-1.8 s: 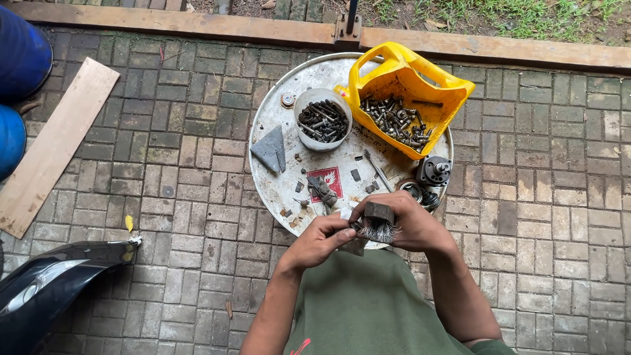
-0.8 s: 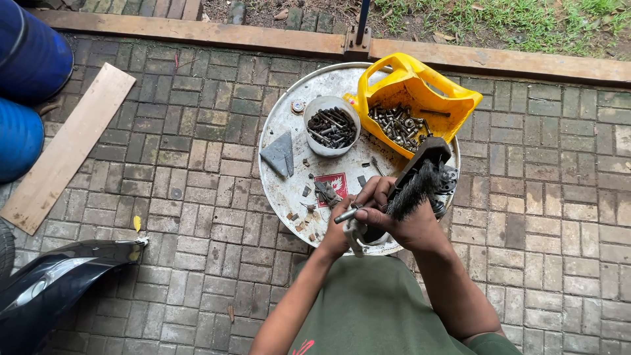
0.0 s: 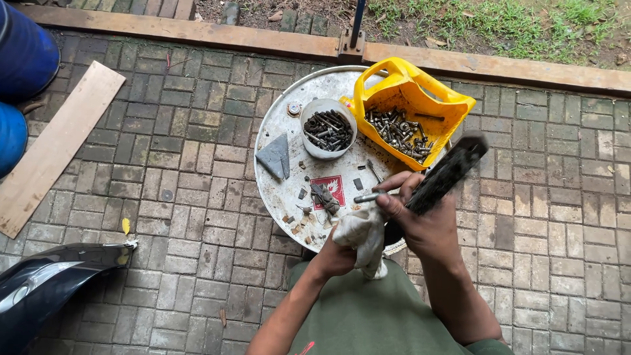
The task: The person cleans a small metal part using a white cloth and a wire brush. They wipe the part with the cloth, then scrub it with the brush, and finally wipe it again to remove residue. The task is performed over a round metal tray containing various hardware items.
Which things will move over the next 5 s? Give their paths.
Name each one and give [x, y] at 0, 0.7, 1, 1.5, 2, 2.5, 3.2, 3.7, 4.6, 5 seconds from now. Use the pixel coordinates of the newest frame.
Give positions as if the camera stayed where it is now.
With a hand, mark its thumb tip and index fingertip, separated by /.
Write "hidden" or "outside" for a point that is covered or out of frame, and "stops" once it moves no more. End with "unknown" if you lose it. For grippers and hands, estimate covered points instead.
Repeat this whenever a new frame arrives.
wire brush: [444, 179] [460, 204] [443, 226] [392, 200] [408, 225] [410, 206] [377, 181] [376, 186] [384, 173] [360, 215]
white cloth: [363, 237] [324, 233] [334, 228] [350, 235] [337, 223] [345, 219] [338, 213] [334, 229] [320, 235] [335, 247]
metal bolt: [368, 197] [372, 215] [369, 226] [357, 221] [354, 220] [356, 207] [343, 199] [343, 214] [335, 215] [342, 216]
left hand: [377, 239]/[379, 225] [357, 223]/[374, 219] [363, 235]/[376, 225] [366, 238]/[371, 234] [352, 227]/[357, 233] [365, 212]/[372, 224] [348, 214]/[358, 212] [350, 219]/[354, 228] [327, 253]/[332, 259] [331, 262]/[335, 245]
right hand: [379, 191]/[408, 205] [380, 216]/[410, 231] [378, 229]/[406, 235] [417, 247]/[380, 203] [426, 191]/[407, 214] [406, 180]/[405, 201] [398, 169]/[392, 180] [395, 174]/[391, 184] [408, 166]/[398, 182] [352, 214]/[378, 223]

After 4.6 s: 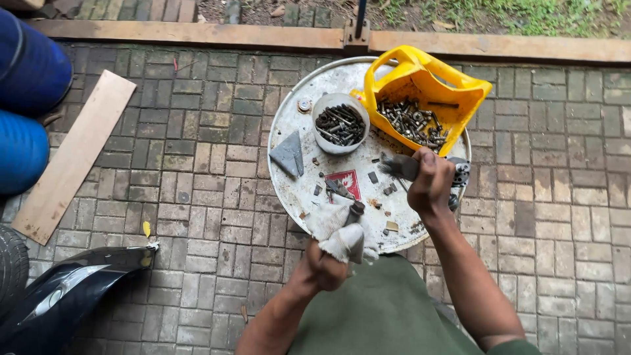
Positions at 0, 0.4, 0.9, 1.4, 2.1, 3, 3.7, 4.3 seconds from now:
wire brush: [401, 167] [377, 209] [385, 199] [401, 214] [394, 197] [478, 187] [505, 159] [496, 139]
white cloth: [340, 233] [355, 243] [347, 233] [342, 210] [352, 241] [380, 205] [439, 214] [371, 202]
metal bolt: [355, 212] [360, 211] [351, 209] [359, 196] [367, 229] [401, 189] [455, 211] [379, 178]
left hand: [349, 250]/[354, 256] [351, 258]/[355, 241] [352, 231]/[364, 219] [356, 213]/[364, 214] [363, 225]/[372, 215] [398, 203]/[408, 200] [446, 216]/[453, 223] [380, 185]/[390, 204]
right hand: [427, 159]/[416, 175] [368, 209]/[396, 217] [378, 207]/[391, 222] [420, 228]/[407, 229] [416, 201]/[414, 210] [504, 192]/[477, 194] [473, 184]/[482, 190] [473, 146]/[478, 169]

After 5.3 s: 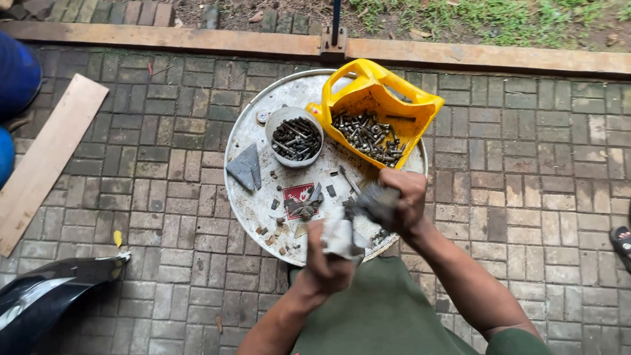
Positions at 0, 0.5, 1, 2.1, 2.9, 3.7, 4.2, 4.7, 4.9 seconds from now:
wire brush: [378, 205] [385, 223] [413, 212] [404, 237] [435, 233] [409, 238] [380, 195] [429, 228] [381, 189]
white cloth: [338, 239] [348, 238] [336, 228] [351, 247] [351, 246] [354, 234] [334, 242] [346, 213] [330, 224]
metal bolt: hidden hidden hidden hidden [361, 223] [352, 221] [345, 219] hidden hidden
left hand: [354, 240]/[332, 225] [349, 233]/[351, 252] [339, 230]/[341, 245] [358, 250]/[345, 262] [343, 254]/[341, 220] [361, 236]/[363, 227] [341, 255]/[330, 256] [350, 219]/[343, 222] [336, 226]/[333, 233]
right hand: [401, 210]/[390, 200] [370, 238]/[389, 214] [427, 222]/[405, 211] [424, 245]/[402, 217] [447, 232]/[406, 240] [402, 195]/[393, 204] [403, 203]/[394, 210] [405, 230]/[407, 224] [404, 195]/[386, 208]

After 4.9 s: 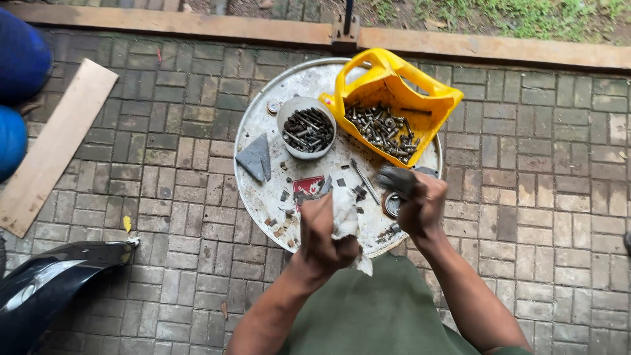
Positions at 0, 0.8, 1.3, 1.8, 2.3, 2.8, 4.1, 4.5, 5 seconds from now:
wire brush: [398, 181] [416, 204] [429, 188] [460, 175] [463, 197] [445, 174] [475, 211] [494, 215] [572, 237]
white cloth: [345, 217] [368, 214] [350, 207] [351, 220] [364, 231] [366, 248] [350, 275] [358, 284] [351, 255]
metal bolt: hidden hidden hidden [372, 205] [388, 213] [385, 227] [410, 270] [419, 277] [440, 248]
left hand: [351, 220]/[347, 227] [368, 217]/[369, 229] [360, 211]/[371, 217] [350, 219]/[362, 231] [383, 230]/[385, 223] [382, 248]/[378, 243] [352, 299]/[368, 287] [353, 311]/[379, 283] [307, 228]/[379, 219]
right hand: [424, 189]/[402, 201] [407, 220]/[397, 193] [432, 175]/[418, 205] [389, 207]/[410, 198] [386, 213]/[387, 203] [387, 215]/[391, 207] [418, 265]/[438, 240] [427, 271]/[442, 255] [459, 246]/[466, 245]

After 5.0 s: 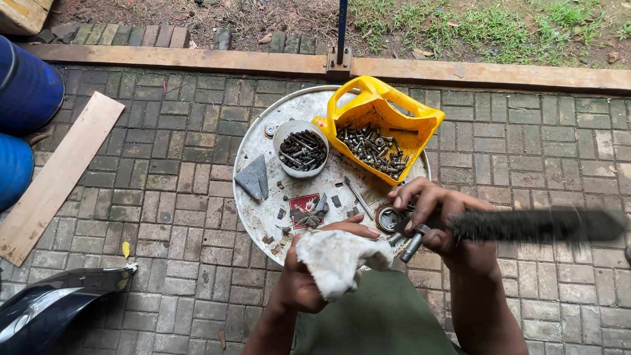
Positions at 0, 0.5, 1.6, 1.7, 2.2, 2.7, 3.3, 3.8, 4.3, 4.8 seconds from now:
wire brush: [523, 225] [429, 248] [446, 265] [402, 221] [407, 246] [453, 234] [473, 260] [438, 280] [436, 248] [413, 227]
white cloth: [338, 258] [372, 244] [369, 230] [359, 237] [354, 226] [348, 244] [354, 241] [360, 249] [352, 249] [349, 259]
metal bolt: [413, 244] [376, 231] [378, 221] [373, 239] [369, 247] [365, 254] [371, 257] [374, 259] [367, 261] [362, 271]
left hand: [296, 233]/[364, 225] [385, 253]/[373, 268] [371, 249]/[358, 255] [373, 272]/[372, 269] [377, 248]/[351, 253] [368, 266]/[340, 263] [380, 267]/[368, 265] [373, 280]/[356, 265] [366, 277]/[331, 271] [365, 281]/[344, 276]
right hand: [428, 239]/[437, 240] [369, 241]/[408, 237] [481, 271]/[425, 245] [408, 224]/[408, 214] [444, 251]/[410, 226] [370, 268]/[410, 245] [371, 262]/[415, 262] [484, 285]/[424, 260] [443, 220]/[438, 237] [395, 233]/[430, 218]

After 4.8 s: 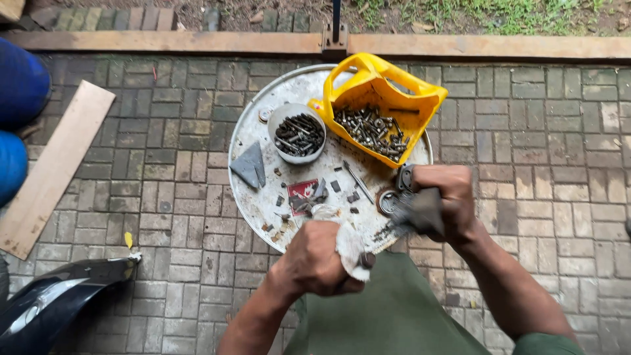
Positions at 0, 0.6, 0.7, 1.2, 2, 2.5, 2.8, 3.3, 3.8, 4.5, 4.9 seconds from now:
wire brush: [418, 213] [463, 260] [411, 237] [440, 265] [415, 230] [402, 211] [404, 206] [420, 168] [465, 177] [392, 177] [395, 178]
white cloth: [351, 248] [361, 236] [369, 245] [384, 257] [368, 227] [357, 211] [364, 214] [353, 195] [359, 209] [344, 197] [333, 193]
metal bolt: [366, 260] [378, 249] hidden hidden hidden [373, 222] [374, 212] [376, 197] [376, 196] [354, 186] [347, 180]
left hand: [369, 271]/[347, 266] [379, 261]/[340, 259] [390, 272]/[354, 268] [405, 289]/[362, 275] [396, 257]/[346, 257] [368, 244]/[328, 238] [392, 248]/[342, 241] [363, 217]/[351, 231] [368, 209]/[362, 227] [346, 206]/[353, 224] [338, 201]/[341, 221]
right hand: [399, 221]/[435, 203] [507, 261]/[435, 232] [397, 226]/[410, 221] [424, 237]/[418, 237] [422, 217]/[405, 220] [414, 194]/[390, 196] [397, 208]/[390, 203] [447, 157]/[410, 193] [380, 203]/[408, 201] [415, 187]/[406, 183] [426, 186]/[400, 189]

